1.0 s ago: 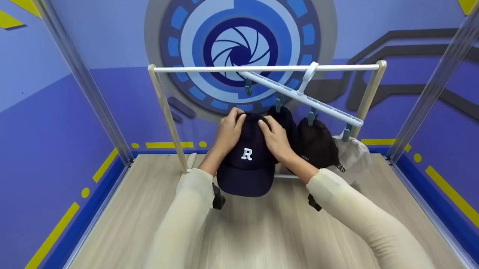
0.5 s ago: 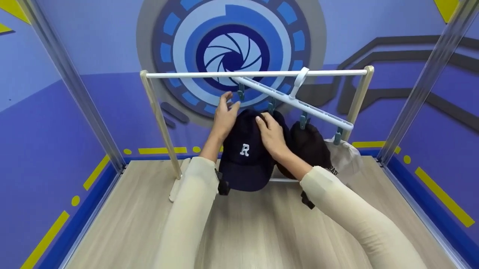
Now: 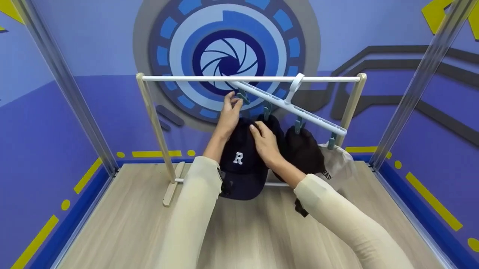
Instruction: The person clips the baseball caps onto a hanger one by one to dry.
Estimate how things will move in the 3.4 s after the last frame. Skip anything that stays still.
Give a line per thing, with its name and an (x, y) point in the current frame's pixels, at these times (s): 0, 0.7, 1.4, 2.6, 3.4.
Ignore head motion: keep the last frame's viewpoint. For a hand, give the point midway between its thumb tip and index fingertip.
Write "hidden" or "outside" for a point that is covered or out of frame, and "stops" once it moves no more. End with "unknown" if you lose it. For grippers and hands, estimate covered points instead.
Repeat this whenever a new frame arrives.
navy baseball cap with white R: (242, 160) (243, 163) (246, 171) (244, 170) (237, 172)
left hand: (240, 98) (240, 98) (238, 115) (241, 125) (238, 129)
right hand: (252, 128) (252, 131) (253, 140) (252, 143) (259, 165)

